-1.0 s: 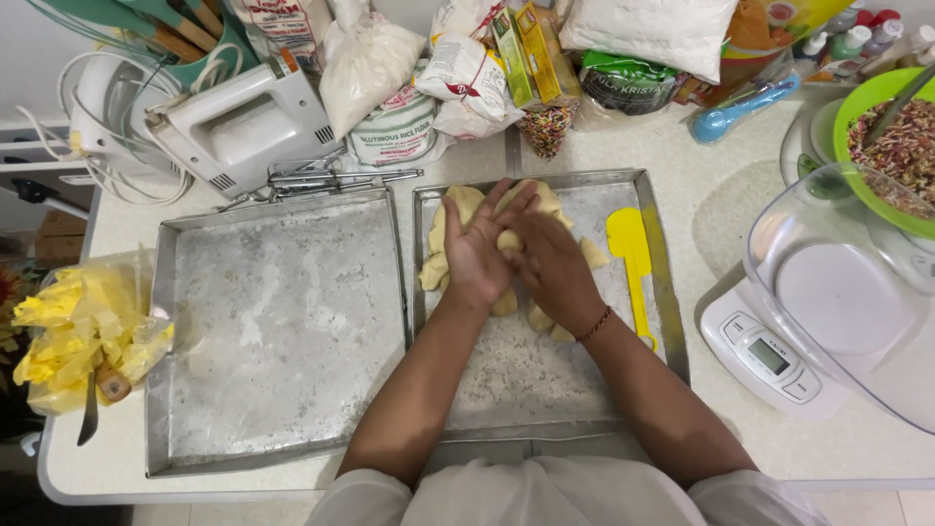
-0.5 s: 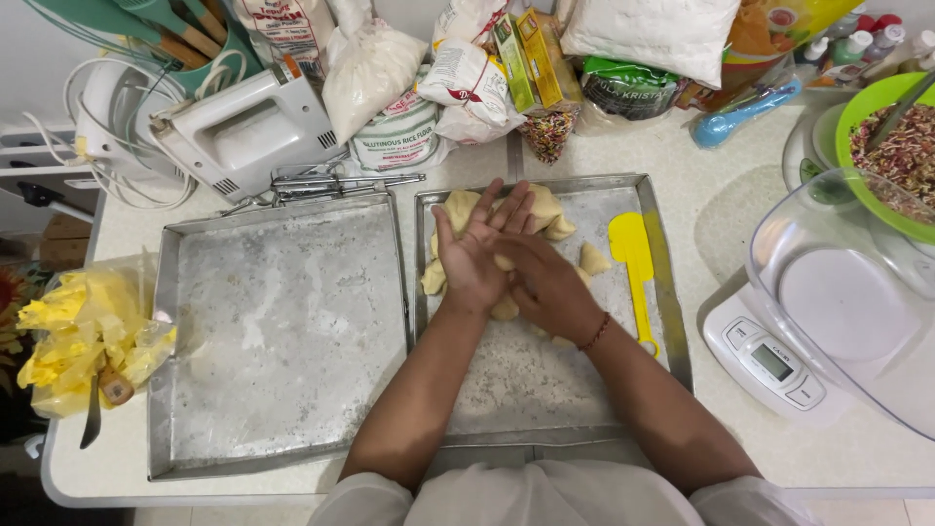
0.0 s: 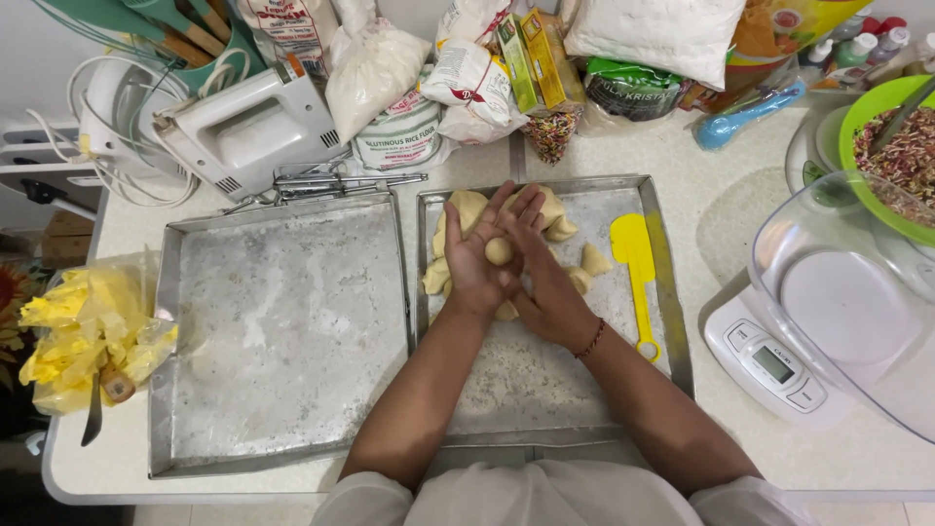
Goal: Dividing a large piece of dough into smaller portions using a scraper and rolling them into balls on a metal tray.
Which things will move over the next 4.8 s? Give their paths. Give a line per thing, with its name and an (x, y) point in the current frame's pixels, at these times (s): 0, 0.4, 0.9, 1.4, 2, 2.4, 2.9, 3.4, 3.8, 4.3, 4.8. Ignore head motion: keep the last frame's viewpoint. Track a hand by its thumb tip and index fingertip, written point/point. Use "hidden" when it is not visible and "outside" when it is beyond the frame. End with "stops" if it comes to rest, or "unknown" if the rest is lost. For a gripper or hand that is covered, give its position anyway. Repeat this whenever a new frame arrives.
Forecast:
small dough ball: (498, 251) (493, 247) (505, 249) (495, 245) (512, 239) (513, 236) (512, 237) (515, 235) (505, 253) (512, 254) (518, 255)
right hand: (503, 273)/(506, 216) (494, 276)/(504, 219) (502, 265)/(510, 232) (508, 261)/(513, 213) (514, 256)/(517, 207) (513, 253)/(516, 205) (505, 259)/(515, 206) (506, 259)/(517, 205) (501, 268)/(497, 237) (504, 266)/(502, 236) (491, 279)/(486, 251)

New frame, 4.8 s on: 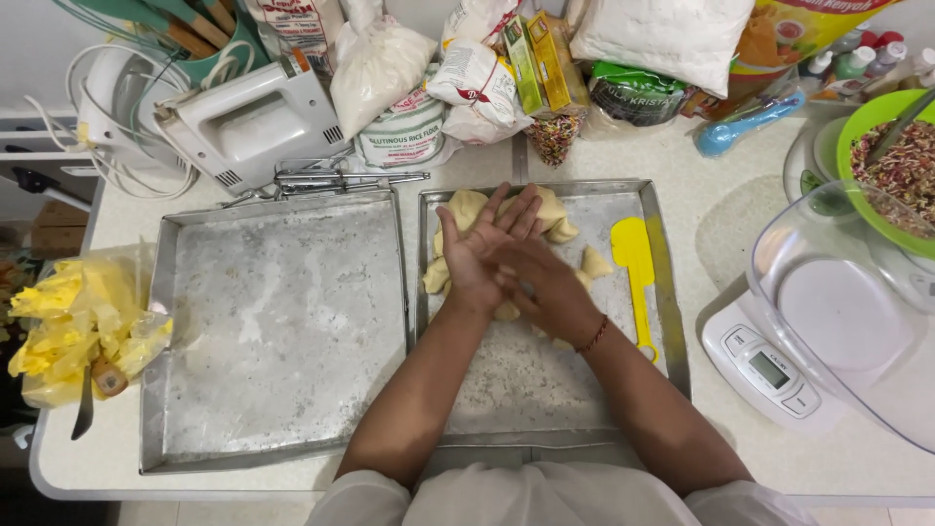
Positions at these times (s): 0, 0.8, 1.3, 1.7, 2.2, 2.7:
small dough ball: (520, 256) (530, 256) (500, 243) (517, 247) (500, 250) (507, 257)
left hand: (433, 209)/(508, 184) (502, 210)/(553, 207) (452, 200)/(523, 185) (461, 201)/(530, 182) (447, 201)/(519, 179) (459, 199)/(525, 182)
right hand: (493, 279)/(489, 252) (514, 256)/(517, 214) (514, 264)/(521, 215) (504, 261)/(523, 222) (501, 276)/(501, 235) (510, 259)/(510, 238)

